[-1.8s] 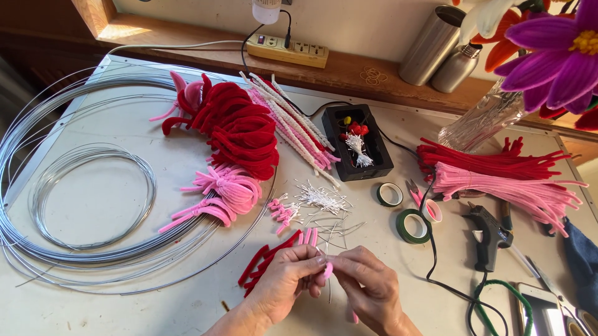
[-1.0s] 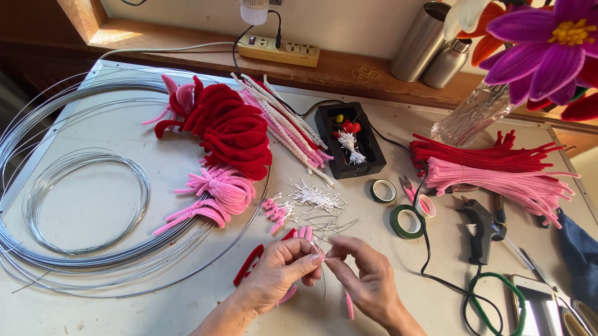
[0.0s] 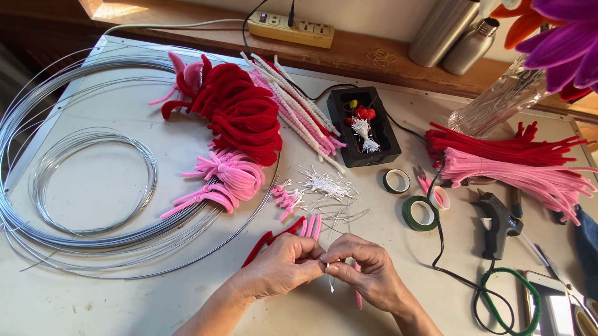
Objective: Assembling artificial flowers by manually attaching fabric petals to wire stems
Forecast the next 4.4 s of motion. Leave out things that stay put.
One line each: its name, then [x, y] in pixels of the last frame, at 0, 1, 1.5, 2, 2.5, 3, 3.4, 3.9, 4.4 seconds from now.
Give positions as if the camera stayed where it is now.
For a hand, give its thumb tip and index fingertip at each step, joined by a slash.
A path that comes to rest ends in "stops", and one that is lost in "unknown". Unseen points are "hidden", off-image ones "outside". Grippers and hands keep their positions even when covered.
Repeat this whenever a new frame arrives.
short pink pipe cleaner with white stamens: [327, 266] [331, 251] [330, 251] [333, 248] [330, 257] [329, 251] [329, 239] [346, 239] [335, 247]
left hand: [323, 268]/[319, 274] [336, 255]/[335, 260] [328, 250]/[328, 257] [326, 248]/[331, 254] [334, 260]/[335, 263] [332, 256]/[333, 252] [327, 251]/[324, 250] [326, 250]/[341, 251] [332, 258]/[337, 252]
right hand: [329, 268]/[323, 261] [335, 263]/[331, 249] [335, 255]/[333, 250] [346, 251]/[345, 248] [343, 258]/[342, 255] [344, 258]/[339, 254] [334, 259]/[333, 255] [342, 253]/[337, 250] [335, 258]/[336, 255]

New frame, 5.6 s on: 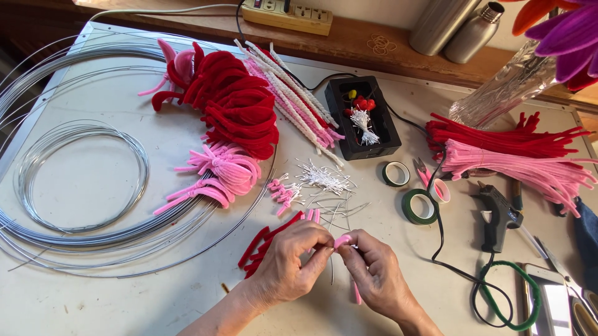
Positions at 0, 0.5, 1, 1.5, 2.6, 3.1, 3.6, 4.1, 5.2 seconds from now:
left hand: [330, 247]/[331, 249] [333, 247]/[328, 253] [335, 254]/[325, 261] [335, 254]/[326, 264] [328, 241]/[324, 250] [328, 249]/[323, 255] [332, 244]/[329, 230] [322, 242]/[315, 253] [325, 233]/[326, 244]
right hand: [344, 247]/[337, 251] [340, 247]/[335, 252] [336, 251]/[332, 250] [334, 251]/[330, 251] [335, 244]/[335, 248] [334, 248]/[332, 247] [338, 244]/[335, 242] [331, 248]/[328, 249] [336, 245]/[330, 245]

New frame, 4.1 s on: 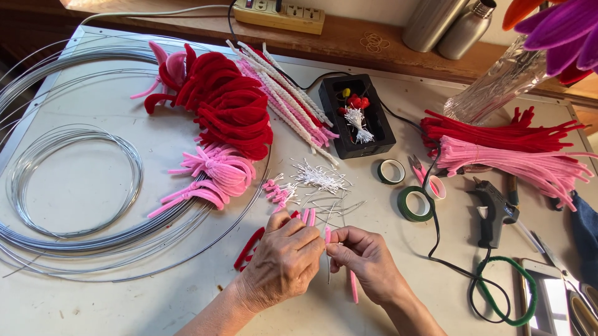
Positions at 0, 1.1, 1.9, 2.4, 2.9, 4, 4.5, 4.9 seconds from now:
short pink pipe cleaner with white stamens: [328, 237] [330, 234] [326, 254] [331, 235] [326, 241] [325, 243] [324, 242] [320, 241]
left hand: [317, 242]/[311, 253] [320, 232]/[322, 244] [324, 252]/[321, 258] [329, 239]/[328, 237] [329, 246]/[325, 241] [327, 241]/[319, 245] [326, 247]/[328, 252] [322, 246]/[314, 260]
right hand: [328, 247]/[325, 248] [333, 244]/[327, 244] [334, 249]/[327, 251] [333, 242]/[330, 243] [330, 243]/[327, 244] [331, 243]/[329, 244] [333, 248]/[328, 229] [328, 249]/[325, 244]

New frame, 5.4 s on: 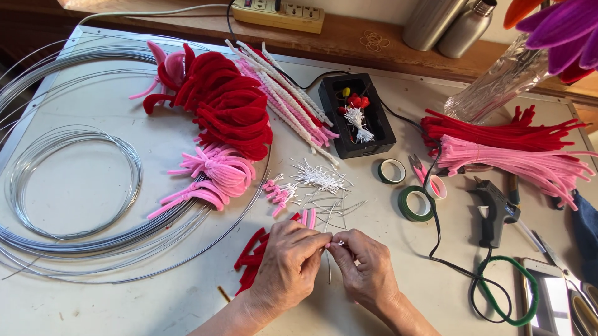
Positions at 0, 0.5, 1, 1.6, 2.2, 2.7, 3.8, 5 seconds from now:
short pink pipe cleaner with white stamens: [332, 243] [327, 241] [327, 246] [329, 241] [325, 247] [327, 255] stops
left hand: [314, 245]/[330, 240] [329, 251]/[322, 251] [325, 248]/[326, 249] [324, 244]/[322, 246] [323, 249]/[321, 255] [325, 255]/[323, 259] [320, 259]/[323, 262] [322, 264]/[321, 268]
right hand: [331, 246]/[333, 245] [334, 245]/[327, 249] [333, 248]/[332, 255] [329, 250]/[322, 236] [333, 251]/[325, 244] [332, 253]/[327, 253] [334, 261]/[326, 257] [331, 260]/[325, 258]

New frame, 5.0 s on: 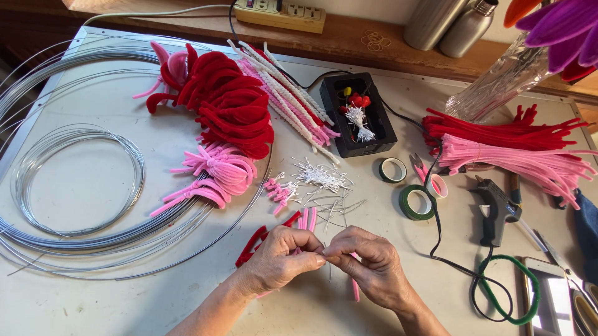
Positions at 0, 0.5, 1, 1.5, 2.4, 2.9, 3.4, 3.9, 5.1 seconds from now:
short pink pipe cleaner with white stamens: [324, 252] [325, 229] [332, 237] [317, 216] [278, 186] stops
few white flower stamens: hidden hidden hidden hidden hidden hidden hidden [332, 169] [339, 144]
left hand: [322, 261]/[321, 265] [324, 234]/[327, 241] [331, 244]/[327, 252] [311, 222]/[315, 220] [279, 197]/[278, 194] [306, 242]/[299, 237] [311, 245]/[302, 237] [314, 241]/[305, 237] [313, 206]/[310, 188]
right hand: [330, 257]/[325, 255] [343, 245]/[344, 210] [334, 242]/[332, 245] [331, 237]/[333, 208] [346, 224]/[341, 214] [359, 217]/[356, 210] [324, 184]/[325, 173] [335, 169]/[333, 170] [342, 151]/[339, 153]

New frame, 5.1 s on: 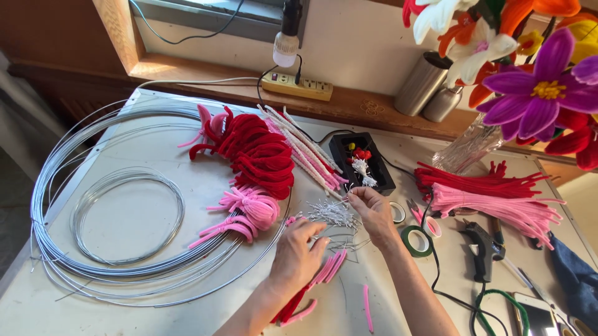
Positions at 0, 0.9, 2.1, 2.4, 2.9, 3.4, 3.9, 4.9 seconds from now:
few white flower stamens: [348, 189] [341, 193] [346, 191] [348, 190] [341, 197] [337, 245] [347, 261] [351, 270]
left hand: [328, 242]/[326, 226] [330, 196]/[331, 195] [343, 198]/[343, 194] [347, 197]/[349, 196] [318, 179]/[319, 179] [336, 247]/[339, 248] [344, 271]/[349, 269] [336, 265]/[347, 265]
right hand: [350, 196]/[347, 197] [352, 198]/[346, 198] [357, 197]/[355, 193] [353, 198]/[352, 197] [348, 202]/[347, 200] [334, 264]/[336, 242] [348, 266]/[346, 264] [358, 266]/[355, 270]

